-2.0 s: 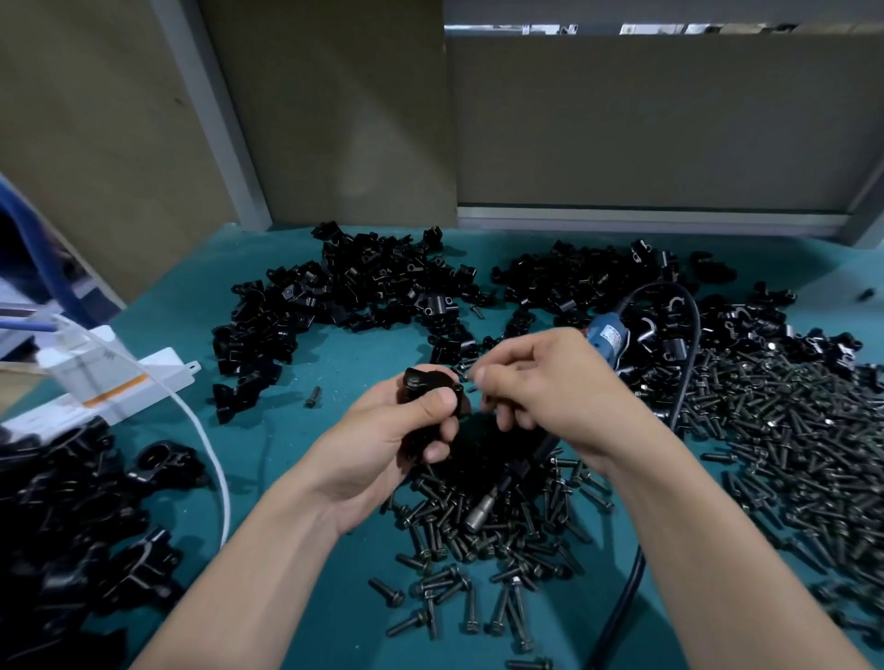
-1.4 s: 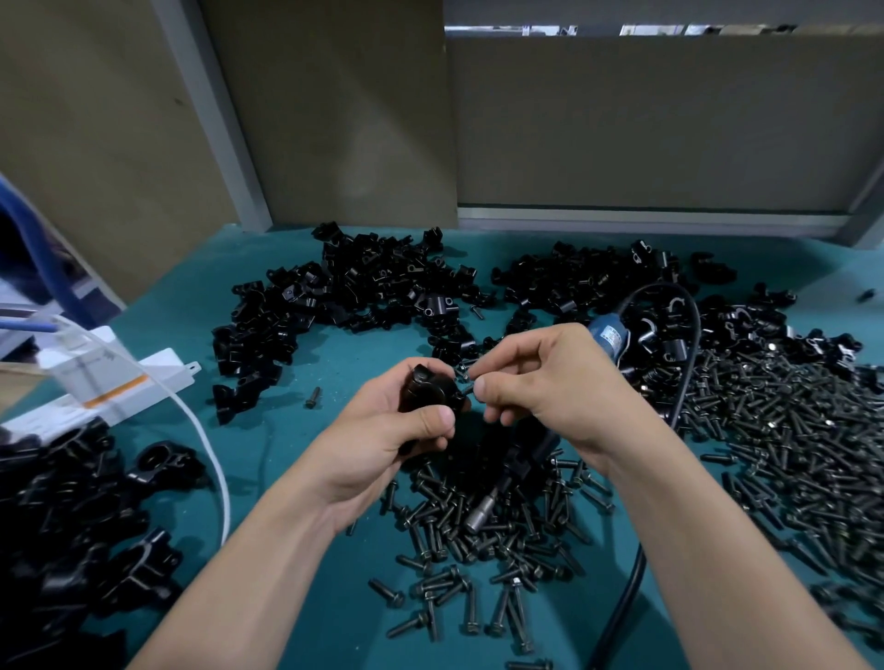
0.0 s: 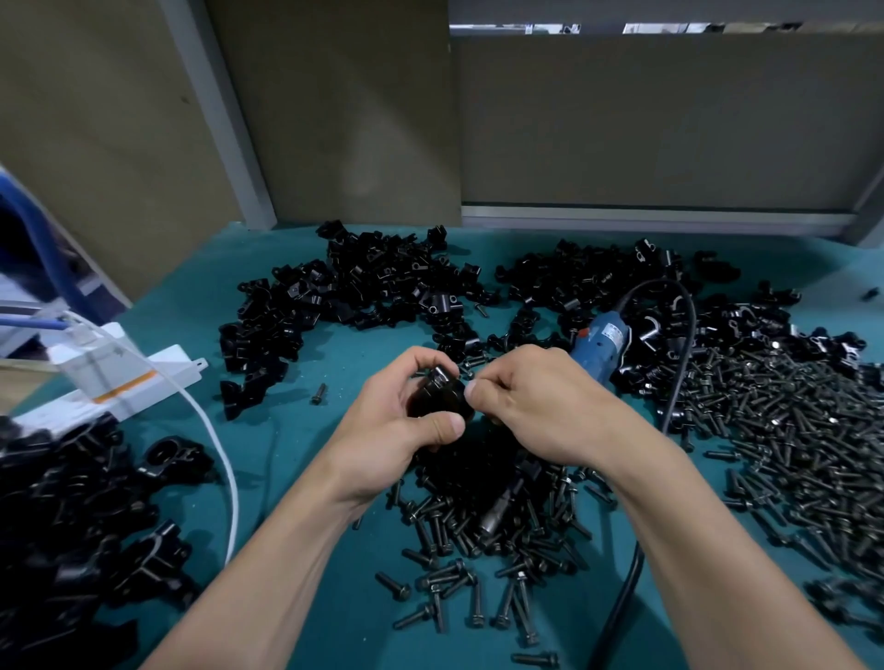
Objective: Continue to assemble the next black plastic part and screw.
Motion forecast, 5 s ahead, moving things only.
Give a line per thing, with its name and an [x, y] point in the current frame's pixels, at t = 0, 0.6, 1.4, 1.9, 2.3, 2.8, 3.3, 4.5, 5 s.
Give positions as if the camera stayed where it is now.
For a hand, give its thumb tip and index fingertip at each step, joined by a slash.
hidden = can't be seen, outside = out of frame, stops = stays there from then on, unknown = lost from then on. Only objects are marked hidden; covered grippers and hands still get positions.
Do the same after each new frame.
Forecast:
black plastic ring clamp: [439, 398] [439, 393] [433, 390] [432, 386] [434, 388] [389, 366] [378, 366] [427, 388] [424, 390]
left hand: [468, 426]/[462, 379] [470, 422]/[465, 375] [462, 416]/[456, 369] [462, 414]/[454, 365] [464, 416]/[458, 368] [410, 376]/[398, 345] [401, 377]/[387, 345] [454, 408]/[450, 369] [451, 410]/[448, 371]
right hand: [465, 382]/[511, 416] [461, 362]/[509, 408] [473, 371]/[473, 399] [469, 371]/[471, 390] [464, 371]/[469, 392] [481, 424]/[463, 424] [427, 486]/[432, 492] [485, 345]/[483, 363] [473, 370]/[477, 378]

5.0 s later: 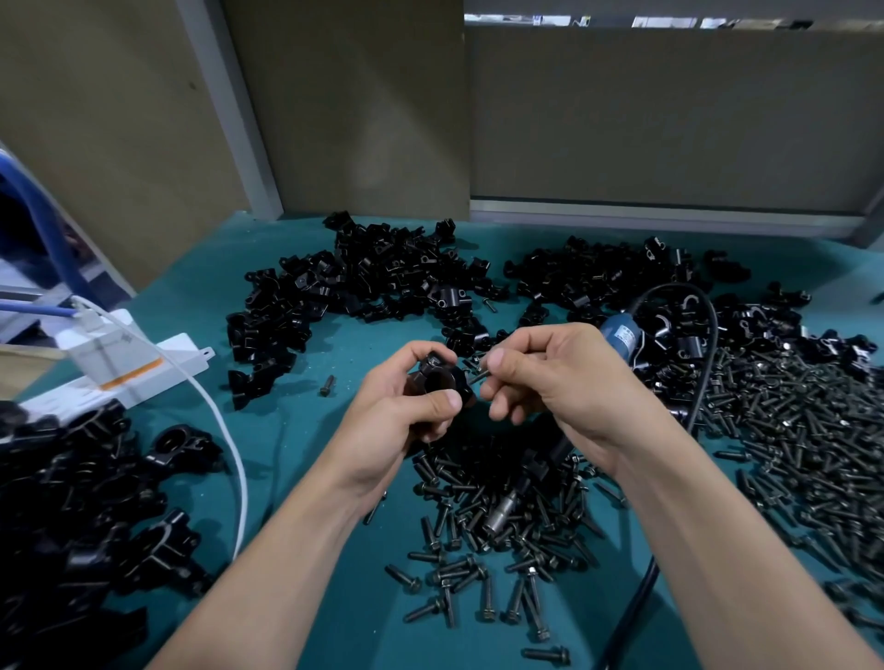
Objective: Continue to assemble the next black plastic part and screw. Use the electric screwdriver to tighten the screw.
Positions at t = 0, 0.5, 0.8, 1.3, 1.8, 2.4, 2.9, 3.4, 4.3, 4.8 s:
dark metal screw: [482, 374] [491, 398] [487, 359] [472, 365] hidden hidden [466, 376] hidden hidden [482, 379]
left hand: [463, 404]/[460, 365] [474, 405]/[471, 367] [451, 391]/[449, 347] [473, 409]/[477, 355] [471, 408]/[480, 359] [467, 424]/[483, 374] [462, 418]/[473, 368] [466, 414]/[473, 360] [470, 407]/[471, 356] [481, 413]/[483, 358]
right hand: [485, 364]/[490, 373] [489, 374]/[499, 398] [500, 342]/[501, 362] [479, 359]/[486, 385] [465, 343]/[510, 399] [480, 401]/[491, 428] [473, 379]/[505, 419] [469, 359]/[497, 410] [475, 362]/[488, 402] [486, 372]/[488, 397]

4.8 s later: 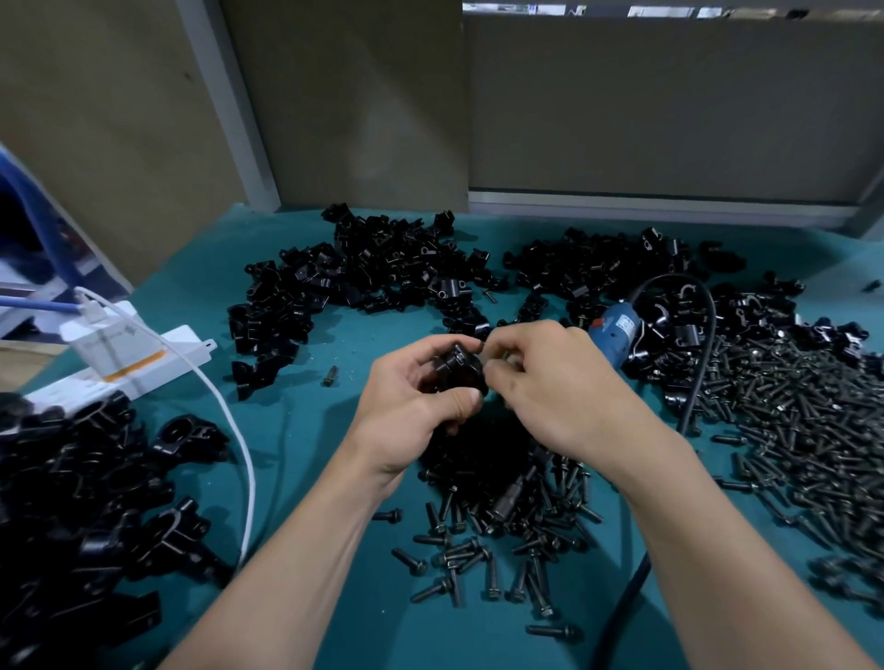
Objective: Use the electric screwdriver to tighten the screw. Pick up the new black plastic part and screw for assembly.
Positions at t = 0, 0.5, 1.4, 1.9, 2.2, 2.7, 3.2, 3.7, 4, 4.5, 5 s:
blue electric screwdriver: [612, 340] [612, 340] [625, 350] [650, 323] [651, 324] [644, 318] [643, 313] [641, 304] [641, 298] [632, 319] [624, 354]
black plastic ring clamp: [454, 373] [445, 365] [443, 373] [455, 380] [459, 385] [454, 384] [453, 384] [452, 386] [451, 393] [456, 397] [423, 412]
dark metal screw: [486, 367] [479, 369] [477, 377] [490, 389] [492, 396] [485, 393] hidden hidden hidden hidden hidden
left hand: [487, 400]/[487, 347] [477, 390]/[475, 341] [470, 394]/[470, 350] [481, 408]/[485, 357] [483, 414]/[489, 360] [479, 411]/[483, 362] [476, 411]/[482, 364] [472, 411]/[481, 366] [472, 389]/[481, 374] [481, 385]/[483, 384] [438, 452]/[456, 425]
right hand: [490, 360]/[492, 385] [529, 306]/[547, 365] [610, 332]/[598, 322] [625, 278]/[631, 292] [618, 283]/[630, 295] [605, 283]/[621, 290] [602, 280]/[624, 284] [600, 275]/[626, 276] [599, 269]/[624, 269] [625, 278]/[620, 266] [609, 311]/[600, 310]

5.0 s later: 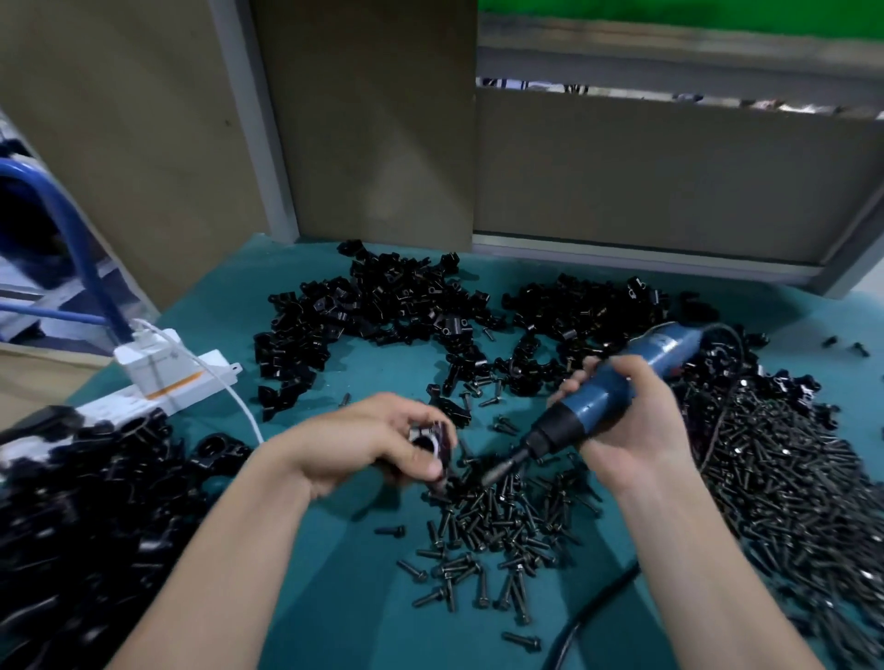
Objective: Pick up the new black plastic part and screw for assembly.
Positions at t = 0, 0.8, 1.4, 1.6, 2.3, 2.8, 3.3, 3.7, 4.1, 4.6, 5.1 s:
blue electric screwdriver: [608, 394] [583, 400] stops
black plastic ring clamp: [428, 445] [298, 408] hidden hidden hidden hidden hidden hidden hidden hidden hidden
black plastic clamp half: hidden hidden hidden hidden [436, 334] [503, 352] [468, 372] [461, 364] [465, 370] [465, 379] [473, 378]
black plastic clamp half: hidden hidden hidden hidden hidden hidden hidden hidden [515, 347] [488, 373] [496, 384]
left hand: [441, 482]/[456, 458] [258, 379]/[294, 360] [72, 485]/[53, 444] [130, 449]/[123, 422] [421, 358]/[437, 318] [509, 369]/[524, 340] [474, 386]/[499, 374] [472, 370]/[491, 356] [473, 378]/[492, 363] [477, 416]/[473, 400] [473, 429]/[488, 377]
right hand: [591, 362]/[585, 358] [300, 437]/[296, 435] [167, 449]/[132, 437] [310, 360]/[282, 317] [414, 340]/[433, 329] [513, 361]/[524, 367] [564, 332]/[548, 319] [557, 352]/[540, 352] [519, 353]/[523, 342] [486, 392]/[484, 366] [490, 406]/[485, 369]

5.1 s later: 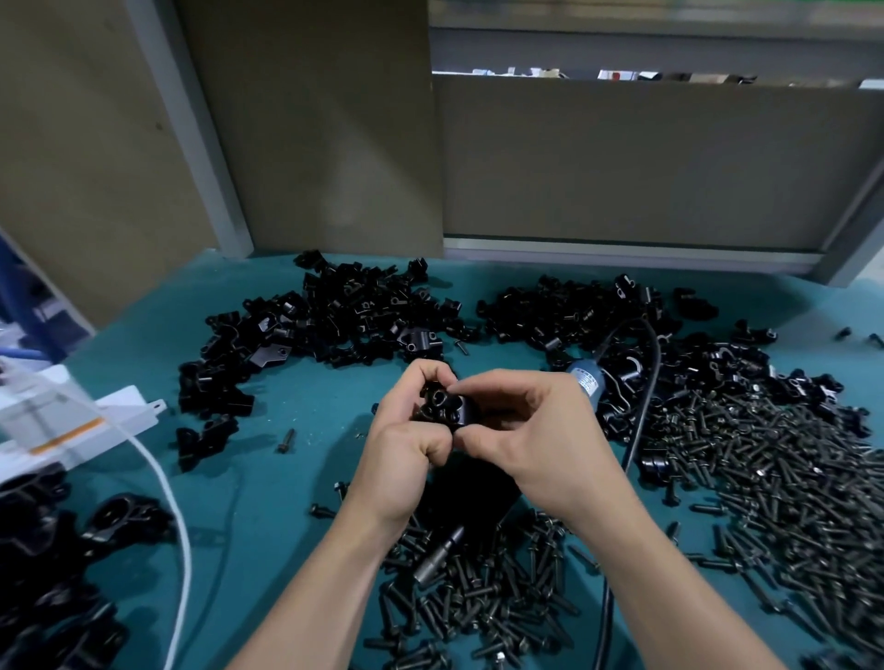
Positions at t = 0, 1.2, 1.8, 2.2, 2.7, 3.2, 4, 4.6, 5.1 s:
blue electric screwdriver: [584, 387] [584, 387] [584, 387] [577, 419] [578, 442] stops
black plastic clamp half: [434, 403] [451, 392] [419, 355] [337, 366] [351, 410] [351, 408] [373, 424] [385, 429] [393, 437]
black plastic clamp half: [460, 410] [482, 398] [436, 377] [352, 386] [373, 430] [372, 429] [394, 418] [407, 422] [414, 429]
left hand: [434, 466]/[452, 401] [481, 412]/[481, 386] [429, 369]/[434, 357] [341, 364]/[340, 351] [366, 406]/[361, 393] [370, 404]/[358, 391] [403, 429]/[391, 393] [417, 442]/[406, 396] [431, 450]/[419, 404]
right hand: [454, 437]/[445, 392] [467, 429]/[467, 375] [476, 423]/[465, 423] [464, 463]/[484, 487] [411, 517]/[394, 510] [441, 502]/[418, 500] [447, 426]/[430, 436] [429, 432]/[433, 419] [441, 430]/[440, 446]

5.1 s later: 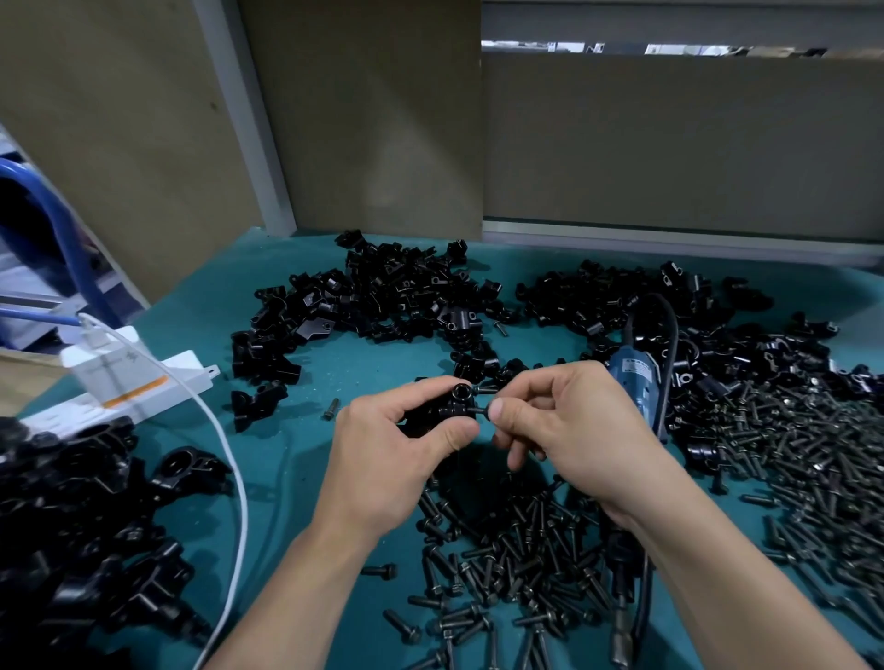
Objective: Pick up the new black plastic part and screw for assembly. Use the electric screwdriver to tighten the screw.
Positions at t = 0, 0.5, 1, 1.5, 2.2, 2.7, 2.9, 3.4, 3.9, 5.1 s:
blue electric screwdriver: [635, 387] [635, 387] [635, 387] [635, 387] [635, 387] [635, 387] [635, 387] [635, 387] [635, 387] [696, 430]
left hand: [477, 422]/[467, 376] [484, 434]/[472, 379] [487, 427]/[465, 384] [488, 433]/[478, 380] [473, 421]/[477, 393] [482, 423]/[488, 396] [482, 422]/[486, 387] [487, 422]/[481, 390] [490, 426]/[483, 392] [463, 407]/[437, 372]
right hand: [486, 404]/[486, 418] [492, 413]/[504, 436] [491, 406]/[503, 434] [491, 378]/[509, 446] [479, 387]/[494, 442] [483, 396]/[483, 418] [481, 382]/[496, 436] [478, 399]/[484, 429] [489, 405]/[506, 441] [662, 402]/[652, 395]

